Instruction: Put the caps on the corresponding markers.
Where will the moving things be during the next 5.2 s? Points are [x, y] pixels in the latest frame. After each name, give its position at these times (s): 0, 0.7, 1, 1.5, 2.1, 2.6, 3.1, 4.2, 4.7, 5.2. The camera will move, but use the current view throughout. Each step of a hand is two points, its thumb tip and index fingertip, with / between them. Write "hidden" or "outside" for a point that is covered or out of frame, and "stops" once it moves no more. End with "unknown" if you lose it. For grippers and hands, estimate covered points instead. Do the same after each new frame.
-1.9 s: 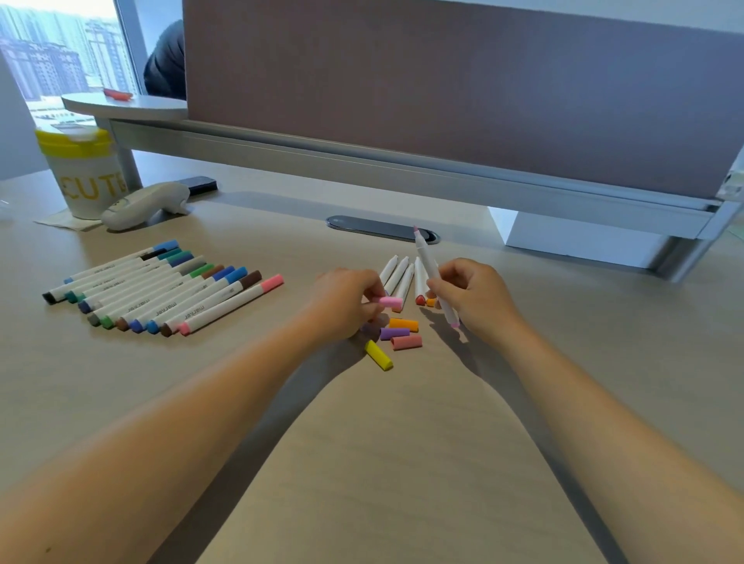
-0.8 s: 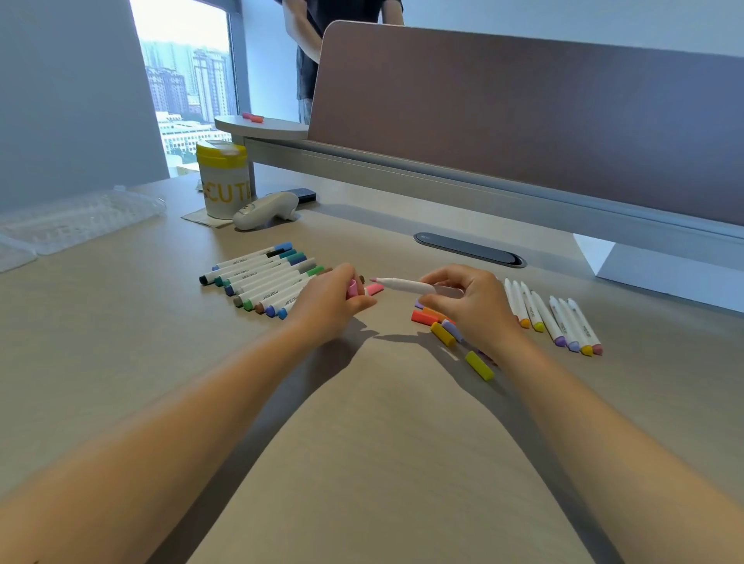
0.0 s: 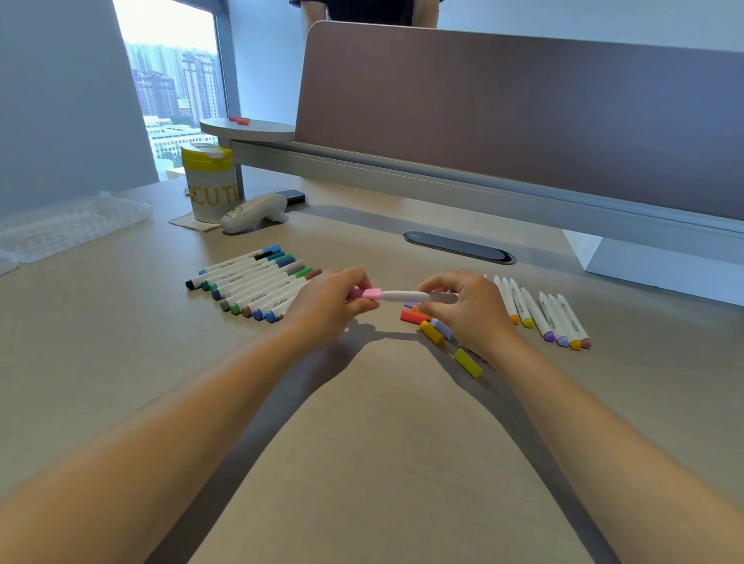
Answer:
white marker with pink tip: [405, 297] [410, 301] [409, 290] [340, 316] [332, 313] stops
pink cap: [367, 294] [379, 302] [374, 278] [369, 256] [379, 287] [375, 290] [375, 290] hidden hidden hidden
white marker with red-orange tip: hidden hidden hidden [462, 298] [437, 289] [493, 275] [502, 288] [424, 302] [424, 297] [358, 317]
red-orange cap: [443, 315] [443, 315] [443, 315] [443, 315] [443, 315] [456, 304] [469, 293] [398, 289] [392, 274] [393, 265]
left hand: [374, 295]/[370, 285] [386, 297]/[386, 290] [383, 276]/[379, 273] [369, 248]/[376, 240] [384, 282]/[385, 262] [464, 321]/[455, 310] [456, 294]/[455, 283] [390, 269]/[390, 283] [405, 271]/[396, 269] [390, 270]/[393, 237]
right hand: [413, 294]/[413, 286] [413, 298]/[419, 295] [418, 289]/[424, 285] [472, 269]/[469, 263] [444, 288]/[444, 284] [496, 274]/[500, 252] [498, 289]/[496, 273] [429, 302]/[419, 294] [426, 297]/[420, 287] [478, 278]/[474, 267]

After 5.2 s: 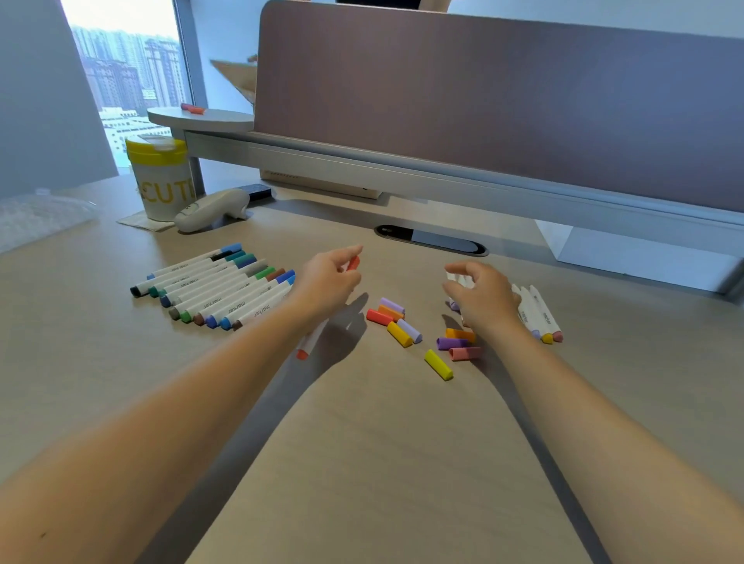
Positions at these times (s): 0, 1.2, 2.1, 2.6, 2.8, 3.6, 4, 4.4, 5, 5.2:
white marker with red-orange tip: [323, 320] hidden hidden hidden hidden hidden hidden hidden [306, 312] [306, 312]
white marker with lavender tip: hidden [455, 269] [426, 293] [411, 294] [409, 289] hidden hidden hidden hidden hidden
lavender cap: [392, 306] [397, 312] [360, 282] [372, 278] [374, 272] [370, 271] [363, 291] hidden hidden hidden
white marker with orange tip: [470, 292] [470, 292] [470, 292] [470, 292] [470, 292] [470, 292] [426, 281] [459, 268] [478, 280] [472, 278]
orange cap: [388, 313] [388, 313] [388, 313] [388, 313] [388, 313] [388, 313] [388, 313] [388, 313] [377, 298] [373, 293]
left hand: [356, 268]/[358, 232] [387, 304]/[398, 290] [369, 267]/[363, 261] [373, 263]/[367, 267] [378, 260]/[372, 262] [363, 276]/[367, 251] [369, 283]/[368, 268] [382, 309]/[395, 294] [401, 316]/[403, 299] [391, 293]/[396, 277]
right hand: [448, 274]/[444, 262] [452, 276]/[451, 256] [426, 299]/[437, 293] [404, 295]/[422, 294] [404, 288]/[426, 295] [451, 294]/[456, 289] [448, 295]/[443, 272] [454, 283]/[451, 261] [463, 289]/[459, 267] [458, 281]/[454, 265]

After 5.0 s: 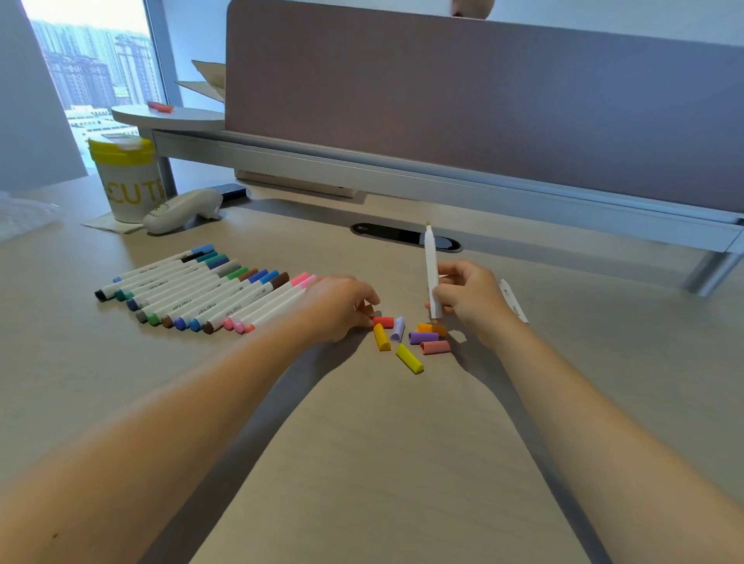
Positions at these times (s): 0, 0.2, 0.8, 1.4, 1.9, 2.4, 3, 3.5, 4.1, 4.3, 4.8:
white marker with orange tip: [431, 273] [424, 270] [387, 289] [384, 280] [335, 305] hidden hidden hidden hidden hidden hidden
orange cap: [354, 298] [348, 292] [331, 274] [339, 253] [344, 251] [352, 282] hidden hidden hidden hidden hidden
white marker with red tip: hidden hidden hidden hidden hidden [418, 280] [427, 260] [421, 267] [403, 275] [402, 282] [393, 295]
red cap: [382, 322] [382, 322] [382, 322] [382, 322] [382, 322] [382, 322] [382, 322] [375, 298] [336, 275] [343, 280] [353, 294]
left hand: [374, 312]/[377, 295] [363, 290]/[369, 274] [330, 249]/[329, 263] [357, 245]/[348, 248] [348, 249]/[342, 223] [351, 281]/[352, 268] [368, 300]/[370, 282] [376, 292]/[373, 281] [359, 280]/[347, 274] [359, 281]/[350, 274] [369, 291]/[368, 280]
right hand: [433, 284]/[430, 263] [428, 276]/[425, 261] [391, 289]/[390, 284] [380, 276]/[383, 274] [436, 274]/[438, 252] [421, 293]/[422, 281] [426, 280]/[425, 256] [428, 278]/[425, 273] [414, 281]/[409, 273] [417, 284]/[409, 274] [403, 288]/[400, 280]

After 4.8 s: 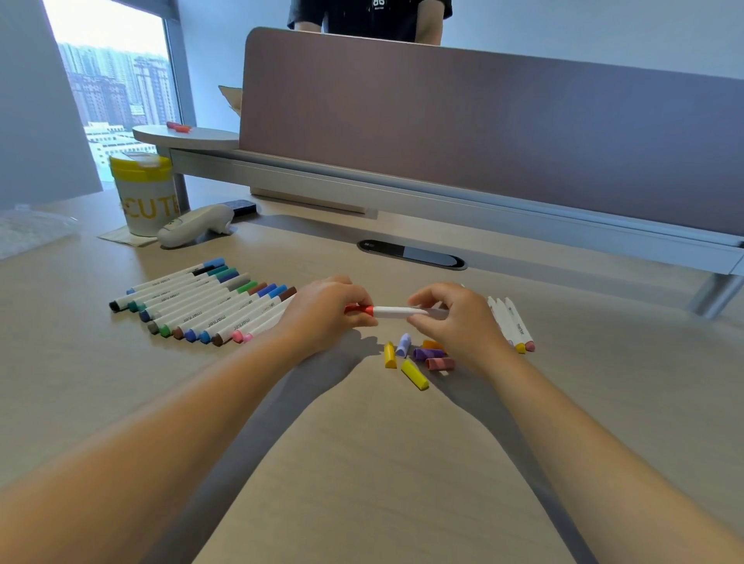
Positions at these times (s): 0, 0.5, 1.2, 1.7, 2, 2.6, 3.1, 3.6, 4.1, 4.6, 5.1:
white marker with red tip: [399, 312] [408, 305] [330, 334] [326, 333] [324, 333] stops
red cap: [362, 309] [374, 292] [367, 274] [360, 306] stops
white marker with light orange tip: hidden hidden hidden [414, 307] [433, 299] [491, 301] [464, 294] [423, 310] [415, 310] [447, 297] [434, 298]
light orange cap: [432, 344] [432, 344] [432, 344] [432, 344] [432, 344] [441, 348] [408, 307] [365, 294] [378, 295] [369, 294] [377, 295]
left hand: [375, 306]/[375, 296] [385, 295]/[385, 286] [374, 269]/[373, 261] [369, 302]/[364, 283] [387, 309]/[385, 294] [435, 339]/[437, 328] [408, 302]/[416, 288] [371, 272]/[361, 277] [377, 275]/[370, 284] [365, 273]/[359, 279] [373, 274]/[368, 283]
right hand: [409, 305]/[406, 297] [415, 302]/[417, 303] [452, 304]/[453, 289] [437, 313]/[429, 296] [447, 316]/[446, 294] [491, 319]/[478, 302] [464, 306]/[463, 304] [425, 318]/[429, 307] [407, 309]/[415, 305] [451, 295]/[437, 311] [434, 306]/[441, 309]

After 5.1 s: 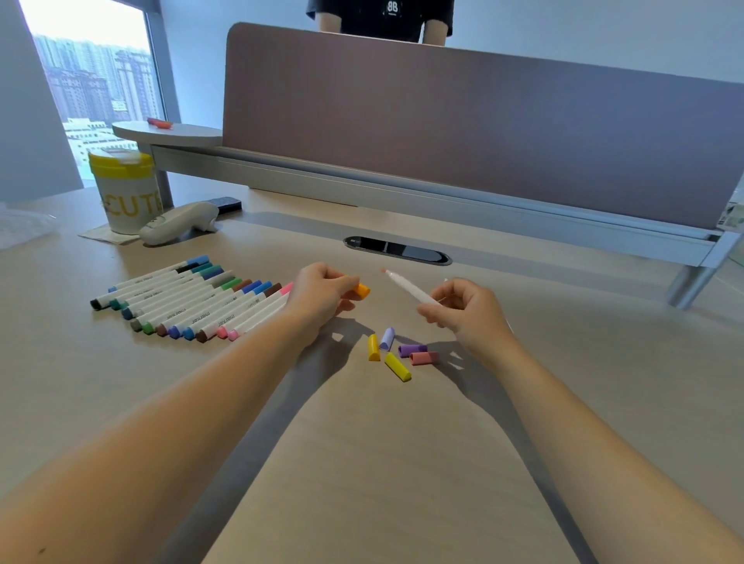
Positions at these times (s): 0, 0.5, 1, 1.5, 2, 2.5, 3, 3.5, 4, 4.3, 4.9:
white marker with light orange tip: [415, 292] [403, 299] [346, 317] [337, 320] [326, 324] [316, 328] stops
light orange cap: [360, 290] [370, 286] [356, 267] [359, 294] hidden hidden hidden hidden hidden hidden hidden
white marker with yellow tip: hidden hidden hidden [415, 299] [442, 292] [443, 302] [425, 323] [410, 319] [408, 312] [342, 335] hidden
yellow cap: [398, 366] [398, 366] [398, 366] [398, 366] [398, 366] [395, 341] [365, 303] [370, 304] [368, 285] [371, 277] [371, 306]
white marker with purple tip: [473, 311] [473, 311] [473, 311] [473, 311] [473, 311] [473, 311] [473, 311] [473, 311] [473, 311] [452, 310] [430, 308]
left hand: [357, 270]/[352, 278] [366, 271]/[363, 279] [358, 267]/[357, 256] [360, 291]/[362, 274] [387, 347]/[391, 330] [402, 332]/[403, 316] [375, 285]/[364, 289] [377, 282]/[366, 293] [392, 281]/[371, 267] [369, 278]/[367, 252] [366, 297]/[369, 281]
right hand: [416, 300]/[423, 302] [398, 297]/[411, 301] [413, 290]/[411, 286] [429, 308]/[428, 304] [436, 306]/[435, 283] [437, 317]/[451, 319] [424, 330]/[435, 328] [406, 320]/[410, 321] [398, 306]/[398, 308] [443, 300]/[437, 287] [443, 314]/[437, 301]

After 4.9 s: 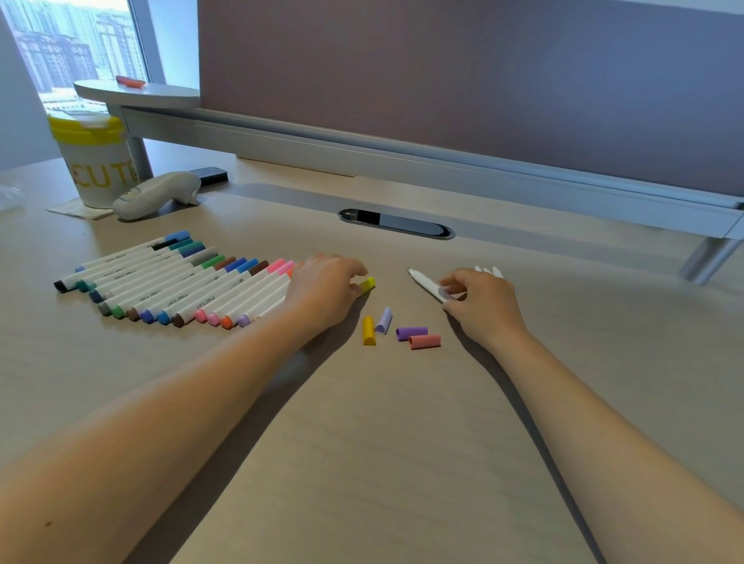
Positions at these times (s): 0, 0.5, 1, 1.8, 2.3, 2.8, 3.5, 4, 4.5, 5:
white marker with purple tip: [430, 287] [458, 286] [453, 281] [421, 299] [410, 293] [334, 321] [321, 328] hidden hidden hidden
purple cap: [412, 333] [419, 330] [418, 316] [371, 282] [366, 268] [366, 260] [370, 291] stops
white marker with lavender tip: [491, 295] [491, 295] [491, 295] [491, 295] [491, 295] [461, 293] [434, 292] [456, 277] [452, 293] [437, 288]
lavender cap: [384, 320] [384, 320] [384, 320] [384, 320] [384, 320] [384, 320] [384, 320] [389, 303] [386, 279] [381, 268]
left hand: [360, 274]/[364, 257] [416, 319]/[420, 309] [420, 305]/[415, 298] [376, 255]/[367, 267] [383, 254]/[370, 258] [366, 255]/[367, 235] [392, 298]/[387, 277] [403, 307]/[391, 289] [391, 255]/[381, 267] [379, 245]/[373, 260]
right hand: [445, 292]/[438, 278] [459, 292]/[451, 271] [460, 289]/[453, 288] [422, 302]/[432, 295] [403, 288]/[417, 293] [457, 290]/[454, 276] [471, 305]/[457, 290] [469, 304]/[461, 293] [457, 294]/[459, 299] [439, 289]/[443, 290]

